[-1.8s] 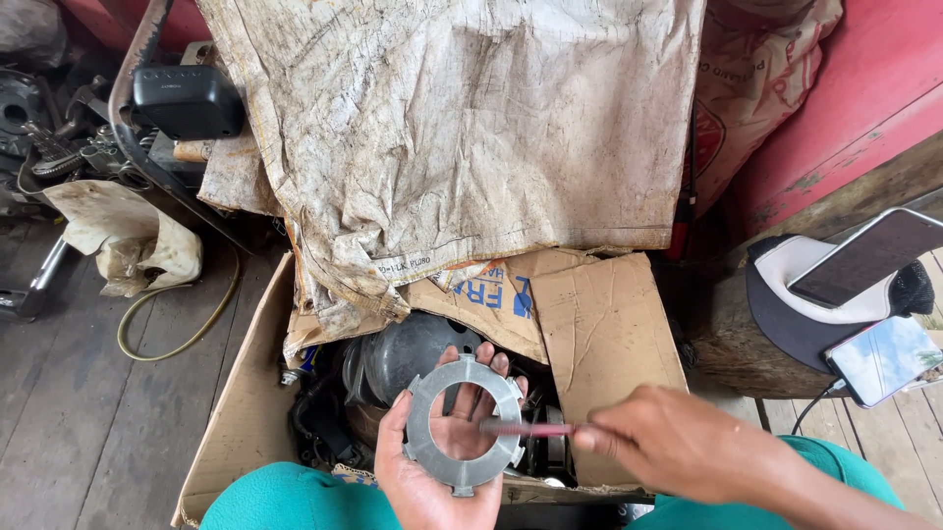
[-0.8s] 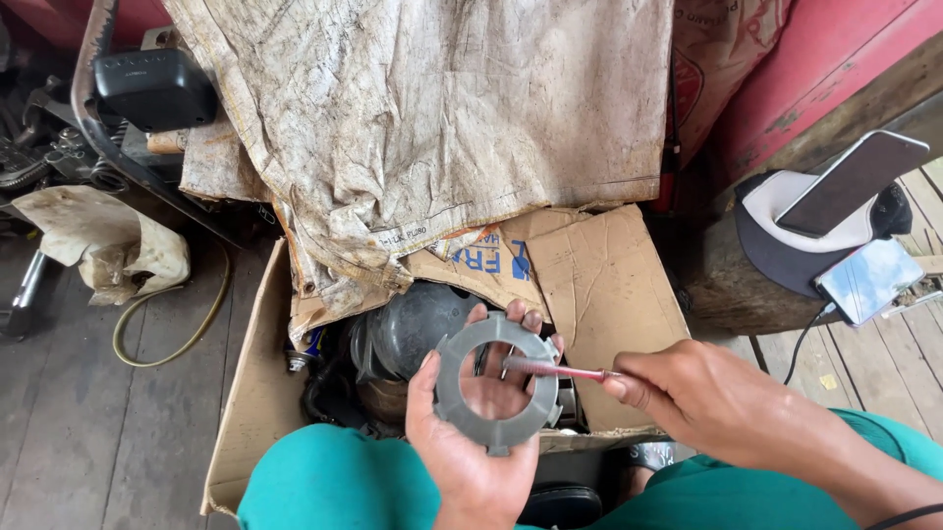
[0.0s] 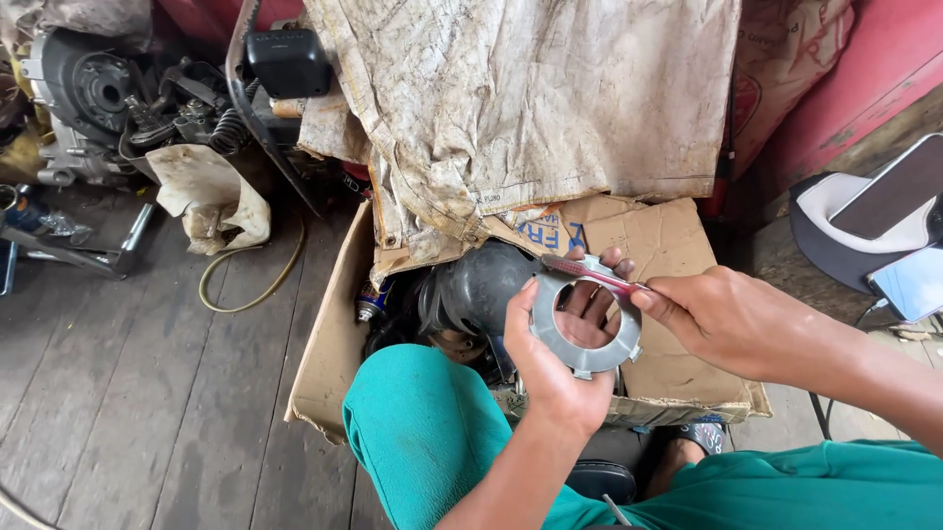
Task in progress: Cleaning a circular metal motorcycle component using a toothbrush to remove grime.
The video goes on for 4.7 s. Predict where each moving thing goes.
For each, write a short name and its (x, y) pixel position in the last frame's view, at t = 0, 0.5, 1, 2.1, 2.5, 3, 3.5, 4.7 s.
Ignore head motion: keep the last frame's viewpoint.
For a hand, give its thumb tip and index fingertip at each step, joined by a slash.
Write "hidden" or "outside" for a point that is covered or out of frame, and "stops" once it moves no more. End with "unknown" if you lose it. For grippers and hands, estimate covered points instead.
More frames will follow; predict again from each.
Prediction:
gray metal ring plate with outer tabs: (586, 315) (599, 350) (625, 392) (672, 274) (647, 251) (642, 238) (658, 271) (627, 213)
red toothbrush: (604, 280) (603, 312) (659, 345) (740, 261) (708, 258) (710, 249) (721, 251) (686, 296)
left hand: (536, 282)/(580, 252) (552, 302)/(604, 288) (626, 323)/(672, 344) (687, 214)/(724, 217) (654, 201)/(678, 193) (623, 191)/(662, 179) (644, 209)/(700, 219) (590, 172)/(648, 149)
right hand: (643, 303)/(675, 327) (641, 327)/(666, 332) (700, 345)/(740, 349) (776, 271)/(808, 301) (736, 272)/(774, 302) (742, 262)/(781, 294) (753, 264)/(785, 294) (718, 306)/(774, 330)

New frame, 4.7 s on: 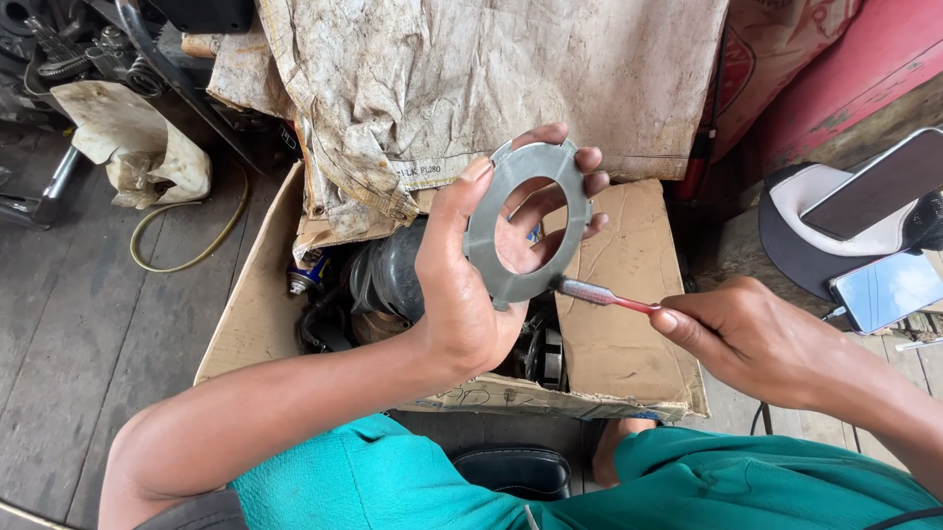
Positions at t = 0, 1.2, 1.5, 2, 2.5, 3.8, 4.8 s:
gray metal ring plate with outer tabs: (529, 222) (519, 217) (516, 220) (518, 226) (546, 238) (537, 236) (538, 235)
red toothbrush: (625, 303) (605, 303) (608, 306) (608, 306) (591, 325) (639, 311) (639, 312)
left hand: (480, 169)/(565, 141) (452, 162)/(544, 126) (452, 168)/(542, 130) (465, 179)/(545, 145) (492, 197)/(583, 152) (492, 185)/(580, 145) (492, 184)/(581, 146)
right hand: (655, 319)/(712, 348) (619, 320)/(660, 347) (622, 322)/(666, 350) (626, 324)/(678, 351) (617, 338)/(681, 356) (673, 325)/(730, 355) (669, 327)/(731, 355)

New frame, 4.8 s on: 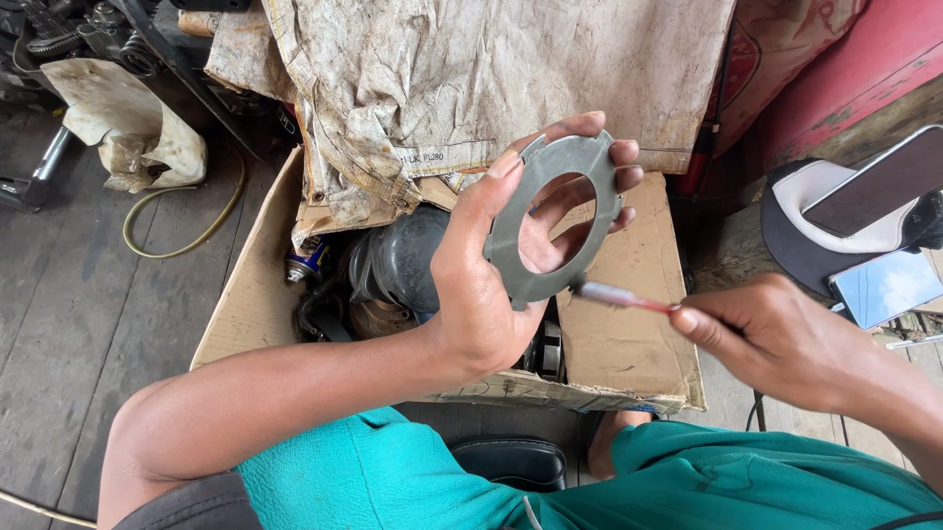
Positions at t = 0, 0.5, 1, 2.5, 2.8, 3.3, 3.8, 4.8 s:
gray metal ring plate with outer tabs: (553, 219) (565, 228) (568, 233) (584, 243) (582, 240) (586, 243) (588, 246) (618, 291)
red toothbrush: (644, 303) (664, 303) (741, 298) (692, 310) (684, 347) (678, 325) (693, 284) (720, 249)
left hand: (508, 165)/(598, 129) (514, 161)/(619, 141) (513, 166)/(628, 145) (532, 165)/(654, 158) (531, 165)/(656, 156) (540, 169)/(655, 162) (546, 171)/(654, 170) (615, 197)/(695, 246)
right hand: (675, 319)/(736, 347) (682, 328)/(712, 339) (747, 308)/(758, 333) (712, 327)/(738, 334) (722, 339)/(752, 350) (703, 327)/(742, 339) (722, 290)/(773, 311) (747, 263)/(786, 298)

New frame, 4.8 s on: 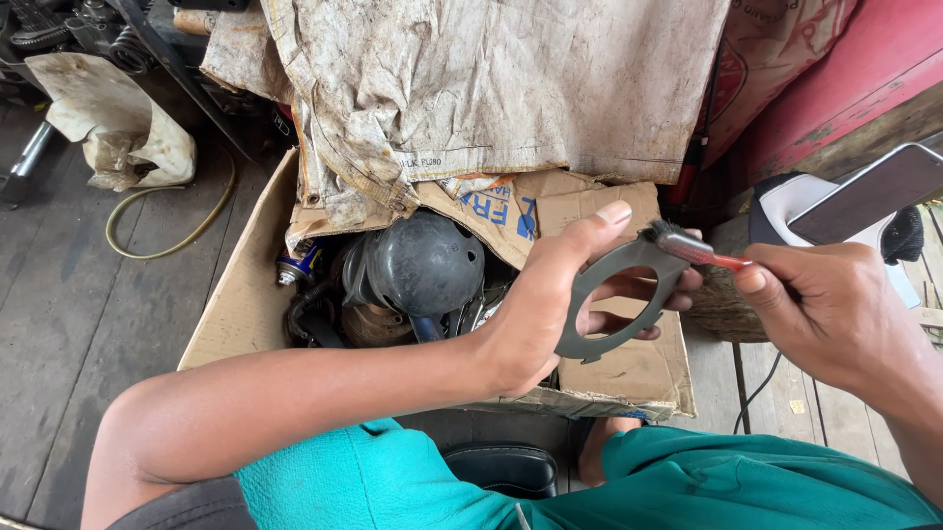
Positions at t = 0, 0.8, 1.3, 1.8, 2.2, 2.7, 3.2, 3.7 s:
gray metal ring plate with outer tabs: (620, 300) (607, 296) (606, 298) (586, 271) (616, 246) (576, 183) (597, 207) (610, 221)
red toothbrush: (715, 261) (666, 272) (640, 289) (596, 321) (589, 323) (628, 280) (816, 235) (678, 259)
left hand: (620, 208)/(695, 258) (615, 217)/(676, 240) (617, 220)/(669, 247) (569, 195)/(639, 209) (572, 164)/(651, 180) (566, 81)/(586, 93) unknown
right hand: (742, 274)/(778, 309) (687, 288)/(710, 317) (666, 303)/(670, 316) (630, 330)/(670, 346) (641, 332)/(679, 345) (686, 285)/(722, 307) (860, 241)/(848, 293) (706, 292)/(773, 320)

